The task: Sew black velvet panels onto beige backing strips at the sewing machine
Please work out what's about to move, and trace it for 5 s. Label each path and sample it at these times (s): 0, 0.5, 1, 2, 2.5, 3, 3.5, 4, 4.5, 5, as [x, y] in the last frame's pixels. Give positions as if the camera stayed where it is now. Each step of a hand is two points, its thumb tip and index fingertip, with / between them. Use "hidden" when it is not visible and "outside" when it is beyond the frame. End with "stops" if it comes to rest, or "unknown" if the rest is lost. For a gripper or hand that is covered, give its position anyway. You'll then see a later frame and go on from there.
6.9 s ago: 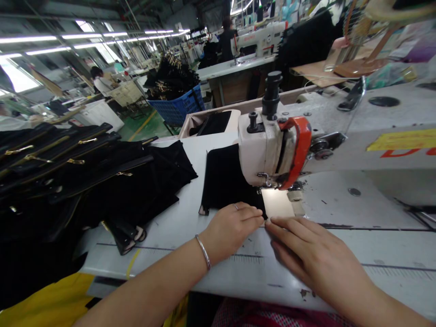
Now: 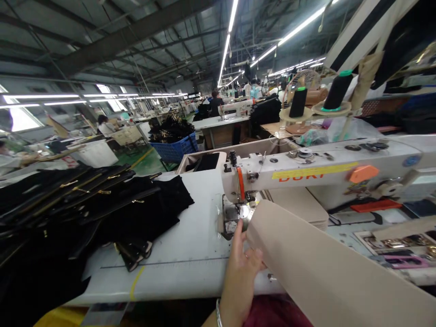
beige backing strip: [327, 272] [255, 275] [252, 265] [250, 262] [245, 240] [244, 240] [244, 244] [249, 247] [254, 263] [264, 264]
black velvet zipper panel: [155, 207] [155, 207] [155, 207] [155, 207] [155, 207] [158, 207] [149, 215] [205, 232] [206, 266] [228, 271]
left hand: [255, 247]/[239, 223] [237, 238]/[246, 232] [240, 233]/[245, 222] [243, 233]/[249, 223] [135, 209]/[139, 200] [152, 226]/[155, 210] [130, 226]/[141, 216] [200, 271]/[206, 258] [223, 215]/[221, 213] [235, 217]/[234, 216]

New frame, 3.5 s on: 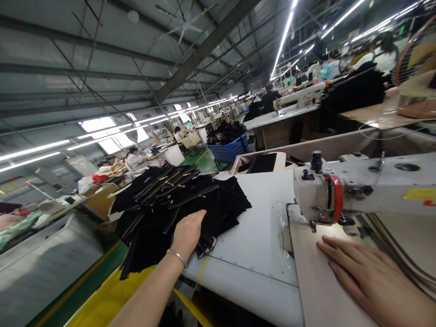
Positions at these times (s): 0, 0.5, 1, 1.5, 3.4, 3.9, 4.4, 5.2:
beige backing strip: [327, 277] [338, 286] [353, 316] outside [373, 316] [367, 304] [355, 284] [343, 249]
black velvet zipper panel: [215, 211] [274, 245] [271, 282] [304, 304] [301, 298] [299, 288] [297, 263] [289, 231]
left hand: [201, 217]/[208, 210] [271, 290]/[277, 276] [291, 228]/[287, 224] [310, 235]/[307, 233] outside outside/[350, 293] [327, 285]/[336, 265] [322, 289]/[335, 294]
right hand: [335, 273]/[321, 247] [336, 271]/[322, 244] [338, 266]/[321, 243] [334, 265]/[322, 240] outside unknown

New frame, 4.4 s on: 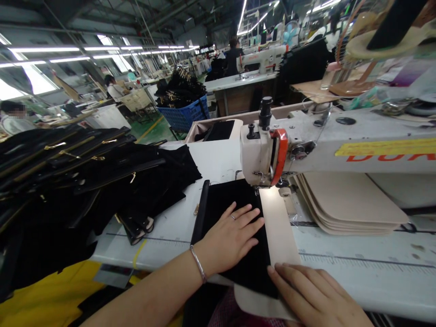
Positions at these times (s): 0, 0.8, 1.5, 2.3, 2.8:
beige backing strip: [278, 236] [274, 209] [272, 200] [268, 191] [268, 191]
black velvet zipper panel: [235, 229] [232, 200] [230, 186] [227, 166] [226, 165]
left hand: [258, 242]/[267, 223] [253, 248]/[263, 248] [253, 227]/[261, 224] [250, 197]/[256, 197] [249, 195]/[255, 196]

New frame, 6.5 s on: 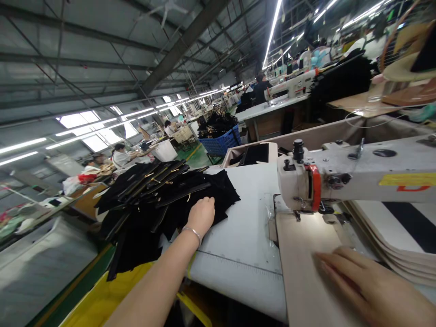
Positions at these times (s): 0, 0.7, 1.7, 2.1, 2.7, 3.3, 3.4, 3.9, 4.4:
beige backing strip: [317, 272] [316, 276] [328, 302] [346, 318] [358, 318] [351, 306] [351, 306] [350, 303] [345, 294]
black velvet zipper panel: [208, 200] [223, 227] [247, 239] [262, 259] [288, 294] [288, 285] [289, 286] [286, 280] [283, 277]
left hand: [213, 205]/[215, 202] [238, 258]/[245, 251] [236, 196]/[231, 191] unknown
right hand: [325, 270]/[314, 258] [312, 260]/[302, 236] [314, 249]/[301, 231] [315, 249]/[304, 235] [314, 247]/[303, 227] [309, 247]/[302, 224] [309, 247]/[302, 223] [312, 250]/[304, 230] [327, 290]/[314, 263]

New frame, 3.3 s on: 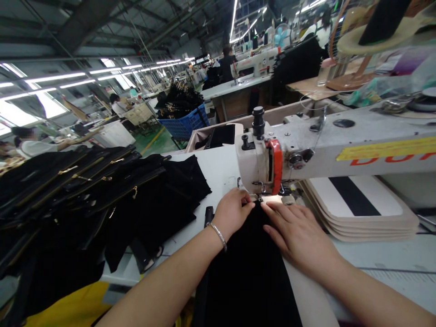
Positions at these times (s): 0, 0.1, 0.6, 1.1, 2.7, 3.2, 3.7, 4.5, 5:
beige backing strip: [301, 277] [301, 277] [300, 274] [297, 269] [286, 233] [286, 233] [284, 233] [281, 221] [276, 210]
black velvet zipper panel: [249, 271] [249, 271] [246, 267] [243, 268] [242, 232] [239, 229] [234, 225] [234, 216] [229, 199]
left hand: [252, 204]/[250, 204] [252, 203]/[250, 203] [259, 220]/[264, 212] [270, 275]/[274, 250] [204, 218]/[212, 202] [201, 218]/[207, 203] [260, 286]/[272, 279] [262, 274]/[273, 271] [258, 244]/[268, 241]
right hand: [268, 228]/[262, 206] [268, 228]/[262, 205] [271, 230]/[264, 211] [282, 268]/[272, 244] [299, 291]/[280, 262] [294, 292]/[279, 261] [292, 296]/[275, 267] [291, 285]/[274, 262] [282, 256]/[269, 237]

